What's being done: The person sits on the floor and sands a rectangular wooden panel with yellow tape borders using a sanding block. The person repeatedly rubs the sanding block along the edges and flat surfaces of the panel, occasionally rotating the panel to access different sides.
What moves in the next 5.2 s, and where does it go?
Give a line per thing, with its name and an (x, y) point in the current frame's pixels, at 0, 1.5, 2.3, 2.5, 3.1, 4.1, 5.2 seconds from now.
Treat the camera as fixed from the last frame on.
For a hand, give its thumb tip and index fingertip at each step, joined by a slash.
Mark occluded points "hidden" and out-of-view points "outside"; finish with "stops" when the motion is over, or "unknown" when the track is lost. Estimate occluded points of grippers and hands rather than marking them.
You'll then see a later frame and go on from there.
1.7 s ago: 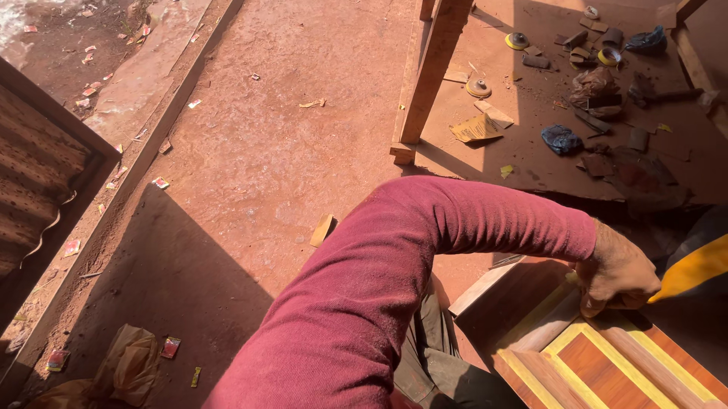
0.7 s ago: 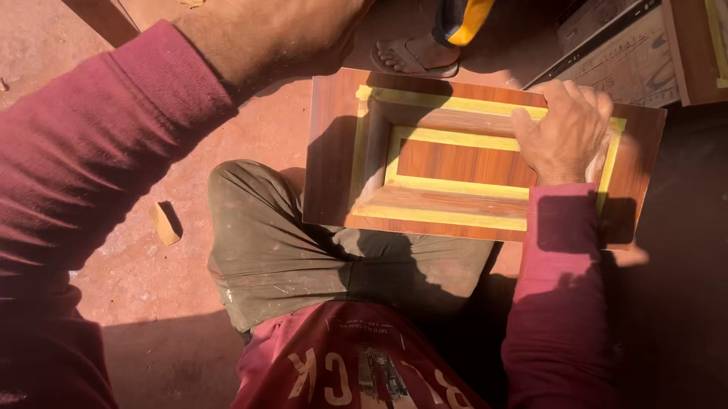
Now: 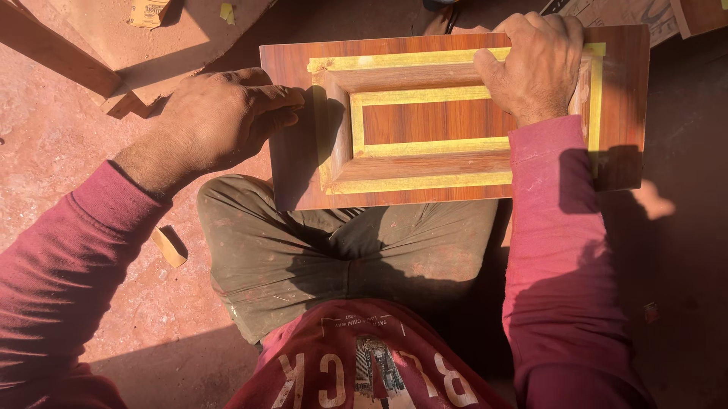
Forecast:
wooden drawer panel with yellow tape borders: (455, 119) hidden hidden (460, 137) (462, 140) (468, 142) (482, 104)
folded brown sandpaper piece: hidden hidden hidden (346, 124) (288, 120) (333, 83) (373, 92)
left hand: (295, 119)/(298, 95) (391, 79)/(373, 72) (358, 90)/(338, 69) (310, 155)/(297, 125) (285, 131)/(299, 108) (345, 129)/(355, 119) (380, 102)/(376, 87)

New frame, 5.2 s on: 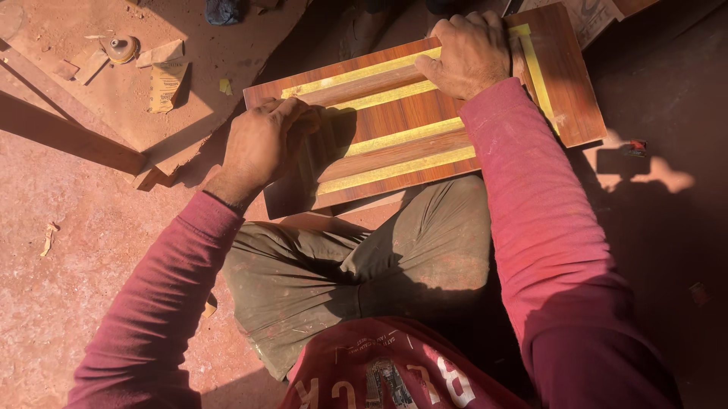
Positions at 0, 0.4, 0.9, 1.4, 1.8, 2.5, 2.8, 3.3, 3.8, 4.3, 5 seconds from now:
wooden drawer panel with yellow tape borders: (419, 111) (406, 122) (402, 127) (412, 126) (411, 121) (404, 102) (382, 80) (397, 96) (377, 174) (404, 162) (339, 168)
folded brown sandpaper piece: (305, 118) hidden hidden hidden (314, 77) (280, 219) (269, 280) (265, 244) (248, 230) (316, 223) (378, 172)
left hand: (312, 125)/(308, 114) (328, 110)/(321, 91) (498, 65)/(501, 54) (445, 89)/(446, 64) (337, 99)/(334, 79) (289, 203)/(293, 209) (264, 255)/(273, 260) (261, 222)/(267, 223) (237, 209)/(246, 210) (313, 196)/(330, 199) (368, 165)/(385, 162)
right hand: (424, 62)/(438, 43) (471, 41)/(479, 57) (513, 32)/(503, 36) (510, 22)/(510, 40) (511, 18)/(510, 36) outside outside (504, 40)/outside (538, 137)/(555, 132) (543, 165)/(567, 140) (383, 176)/(374, 142)

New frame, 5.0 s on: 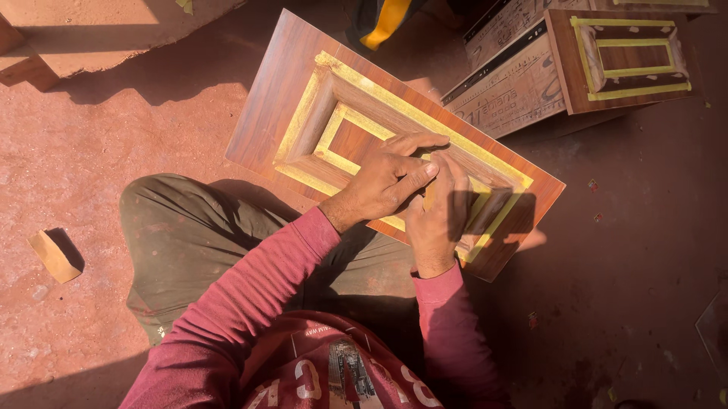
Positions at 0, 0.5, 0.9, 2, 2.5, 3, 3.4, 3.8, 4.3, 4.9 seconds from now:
wooden drawer panel with yellow tape borders: (392, 165) (394, 153) (391, 164) (387, 171) (391, 146) (398, 153) (390, 141) (384, 157) (373, 125) (401, 122)
folded brown sandpaper piece: (430, 182) (514, 236) (501, 253) (505, 225) (530, 200) (525, 205) (507, 245) (500, 273) (500, 266) (515, 220)
left hand: (435, 174)/(438, 175) (370, 84)/(350, 43) (348, 82)/(345, 46) (352, 74)/(341, 39) (359, 53)/(346, 39) (366, 53)/(359, 12) (359, 40)/(346, 24) (364, 48)/(358, 19) (327, 9)/(336, 17) (355, 28)/(351, 23)
right hand: (423, 185)/(440, 154) (509, 249)/(521, 226) (499, 258)/(536, 221) (503, 235)/(532, 207) (510, 230)/(540, 202) (513, 223)/(546, 192) (503, 262)/(533, 225) (493, 290)/(530, 240) (476, 307)/(511, 271) (488, 259)/(520, 229)

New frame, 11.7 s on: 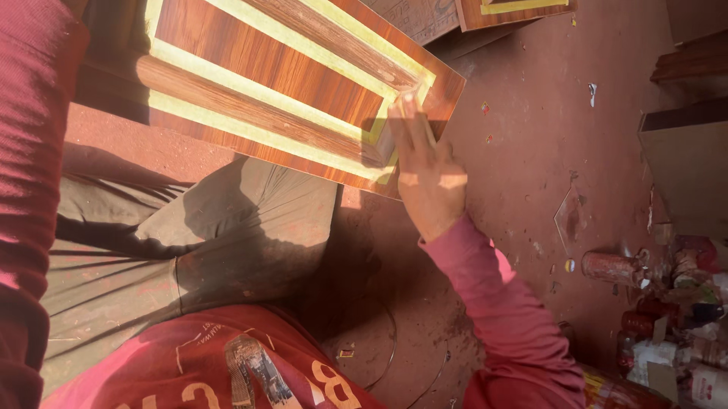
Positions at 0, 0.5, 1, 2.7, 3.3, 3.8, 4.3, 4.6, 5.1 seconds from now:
wooden drawer panel with yellow tape borders: hidden hidden (315, 90) (294, 86) (290, 71) (332, 97) (342, 143) (348, 126) (347, 128)
folded brown sandpaper piece: (409, 119) (401, 134) (391, 198) (379, 190) (433, 172) (397, 137) (396, 139) (412, 165) (406, 172)
right hand: (416, 160)/(395, 111) (420, 170)/(403, 128) (400, 236)/(399, 179) (402, 237)/(411, 196) (423, 231)/(436, 187) (359, 164)/(373, 128) (486, 98)/(485, 89) (484, 82)/(474, 89) (473, 81)/(473, 98)

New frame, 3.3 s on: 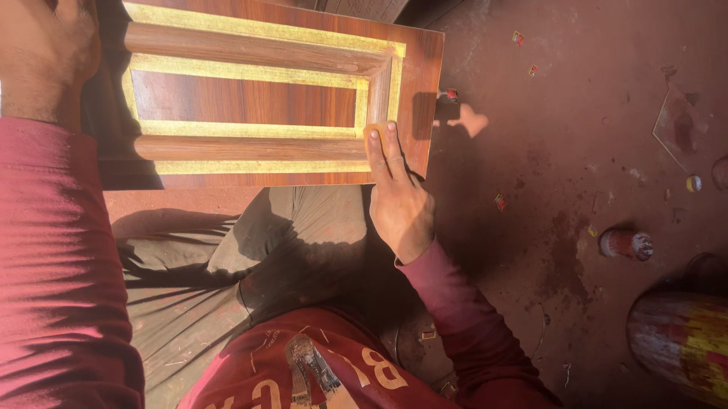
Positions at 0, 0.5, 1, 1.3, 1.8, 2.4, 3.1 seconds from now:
wooden drawer panel with yellow tape borders: (245, 100) (254, 104) (306, 142) (305, 126) (301, 128) (291, 131) (298, 128)
folded brown sandpaper piece: (379, 139) (310, 116) (325, 120) (345, 137) (349, 146) (376, 147) hidden
left hand: (93, 3)/(83, 20) (311, 135)/(307, 102) (333, 130)/(339, 118) (337, 131)/(353, 123) (347, 160)/(376, 141) (379, 161)/(398, 145) (385, 181)/(406, 172)
right hand: (395, 198)/(384, 151) (300, 151)/(297, 117) (421, 52)/(422, 45) (419, 39)/(418, 50) (415, 43)/(425, 59) (408, 54)/(429, 69) (409, 53)/(426, 73)

